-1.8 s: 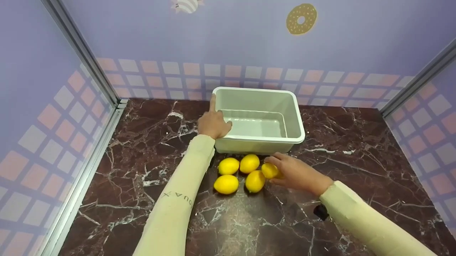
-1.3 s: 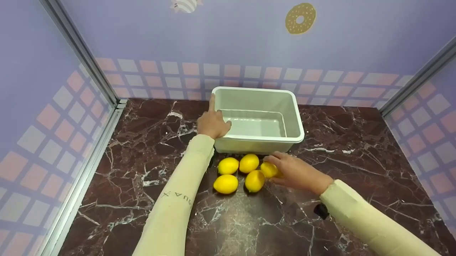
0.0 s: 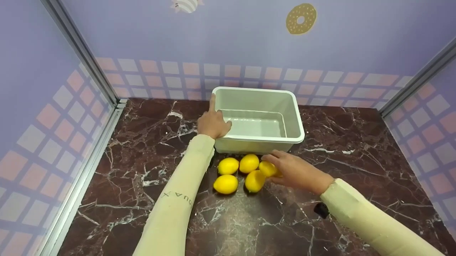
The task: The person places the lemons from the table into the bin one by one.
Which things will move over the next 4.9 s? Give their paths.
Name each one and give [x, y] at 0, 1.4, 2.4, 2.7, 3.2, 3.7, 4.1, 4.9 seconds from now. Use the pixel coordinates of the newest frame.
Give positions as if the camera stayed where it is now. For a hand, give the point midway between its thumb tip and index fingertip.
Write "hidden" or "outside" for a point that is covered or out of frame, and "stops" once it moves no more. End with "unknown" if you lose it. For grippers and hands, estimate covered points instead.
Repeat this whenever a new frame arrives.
yellow lemon: [269, 169] [269, 165] [269, 161] [269, 159] [268, 157] [269, 153] [269, 150] [268, 143]
right hand: [262, 168] [263, 164] [263, 159] [261, 157] [260, 156] [262, 152] [263, 150] [262, 141]

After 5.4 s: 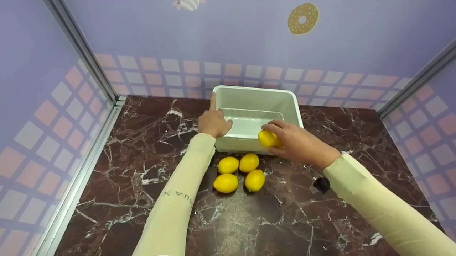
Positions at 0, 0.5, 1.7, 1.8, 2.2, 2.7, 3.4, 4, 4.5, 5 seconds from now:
yellow lemon: [269, 139] [268, 135] [264, 127] [264, 126] [264, 124] [261, 123] [258, 119] [257, 115] [256, 112] [255, 110]
right hand: [262, 137] [262, 133] [257, 123] [257, 123] [257, 122] [254, 120] [251, 116] unknown

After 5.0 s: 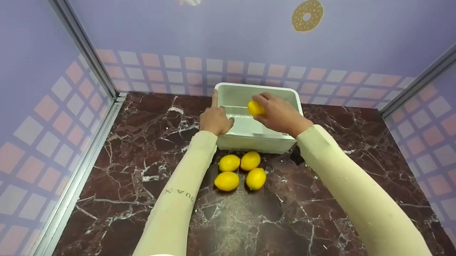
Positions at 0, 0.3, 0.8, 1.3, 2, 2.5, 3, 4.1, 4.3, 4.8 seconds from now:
yellow lemon: [257, 108] [256, 107] [256, 107] [263, 105] [259, 105] [258, 104] [251, 131] stops

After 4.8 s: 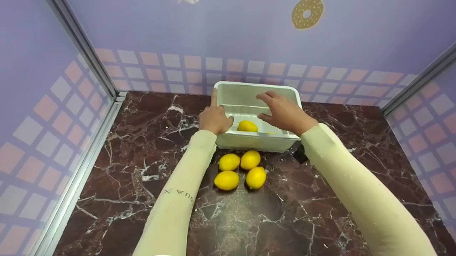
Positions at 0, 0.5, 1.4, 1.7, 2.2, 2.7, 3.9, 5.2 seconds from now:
right hand: [254, 104] [253, 107] [256, 111] [257, 113] [256, 116] [255, 121] [252, 128] [246, 139]

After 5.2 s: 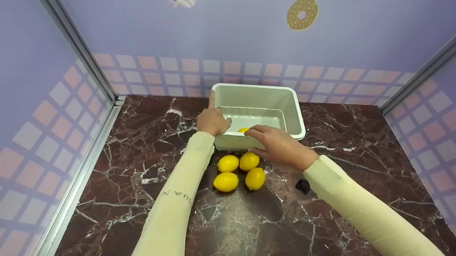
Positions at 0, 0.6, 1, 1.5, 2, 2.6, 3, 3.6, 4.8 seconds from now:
right hand: [244, 140] [240, 146] [237, 151] [234, 155] [230, 159] [227, 163] [225, 166] [222, 171] [219, 178]

